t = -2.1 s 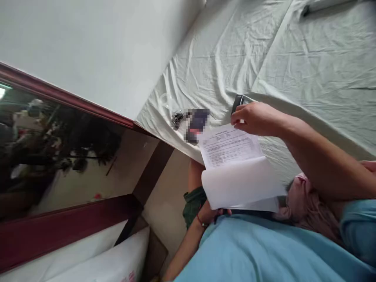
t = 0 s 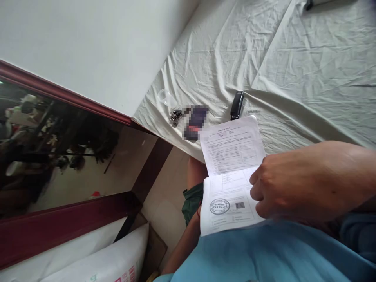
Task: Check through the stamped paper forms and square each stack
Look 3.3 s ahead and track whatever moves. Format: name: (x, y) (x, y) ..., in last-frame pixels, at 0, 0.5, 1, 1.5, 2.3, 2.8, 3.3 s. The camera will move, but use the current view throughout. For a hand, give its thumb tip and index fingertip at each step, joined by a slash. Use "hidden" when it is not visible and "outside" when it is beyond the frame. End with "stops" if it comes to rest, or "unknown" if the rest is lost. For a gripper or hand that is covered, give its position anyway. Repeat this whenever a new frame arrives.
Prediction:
right hand: (275, 212)/(290, 217) (292, 248)/(313, 232) (243, 195)/(253, 201) (238, 116)/(233, 117) (238, 120)/(238, 124) (241, 120)/(240, 126) (236, 120)/(233, 121)

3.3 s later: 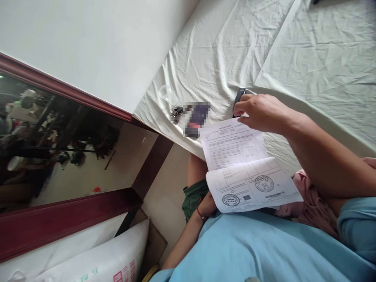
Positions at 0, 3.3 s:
left hand: (234, 199)/(232, 182) (228, 191)/(228, 208)
right hand: (239, 117)/(236, 118) (244, 115)/(251, 118)

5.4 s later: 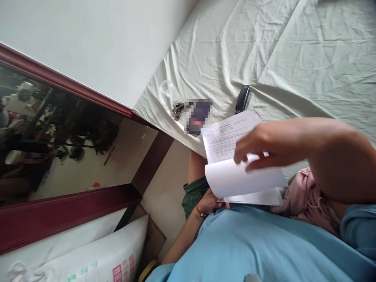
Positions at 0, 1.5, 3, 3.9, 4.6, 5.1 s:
stack of white paper forms: (240, 163) (236, 160) (243, 167) (249, 170) (245, 172) (245, 175)
left hand: (228, 192)/(228, 199) (228, 189)/(229, 194) (209, 141)/(214, 140) (218, 144)/(225, 145) (221, 149)/(225, 153) (211, 153)/(212, 151)

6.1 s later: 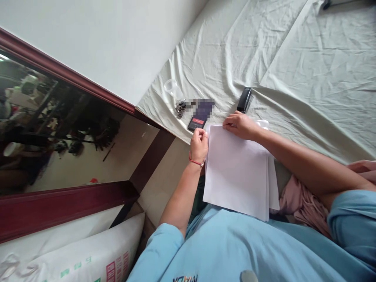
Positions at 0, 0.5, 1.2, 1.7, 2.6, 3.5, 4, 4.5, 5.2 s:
stack of white paper forms: (239, 170) (240, 170) (241, 169) (241, 169) (244, 173) (247, 169) (246, 166) stops
left hand: (207, 132)/(206, 135) (209, 131)/(211, 135) (210, 132)/(213, 139) (212, 131)/(214, 139) (212, 138)/(216, 142) (218, 126)/(215, 130) unknown

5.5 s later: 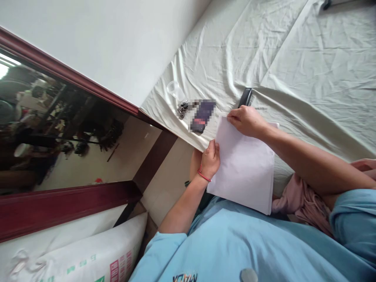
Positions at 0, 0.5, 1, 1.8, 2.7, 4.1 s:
stack of white paper forms: (244, 164) (247, 170) (251, 171) (249, 159) (254, 153) (253, 155)
left hand: (221, 141)/(219, 148) (223, 144)/(220, 154) (230, 139)/(224, 150) (226, 136)/(223, 143) (230, 133)/(229, 140) (230, 133)/(230, 140)
right hand: (230, 118)/(229, 124) (237, 124)/(240, 129) (243, 124)/(245, 127) (248, 114)/(246, 118) (252, 110)/(251, 113) (250, 113)/(239, 116)

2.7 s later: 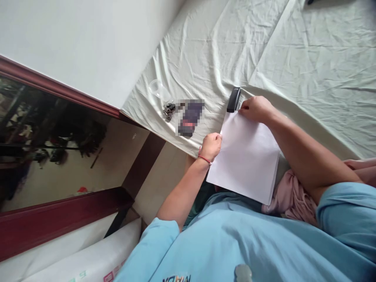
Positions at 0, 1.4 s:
right hand: (242, 111)/(240, 113) (240, 115)/(229, 118)

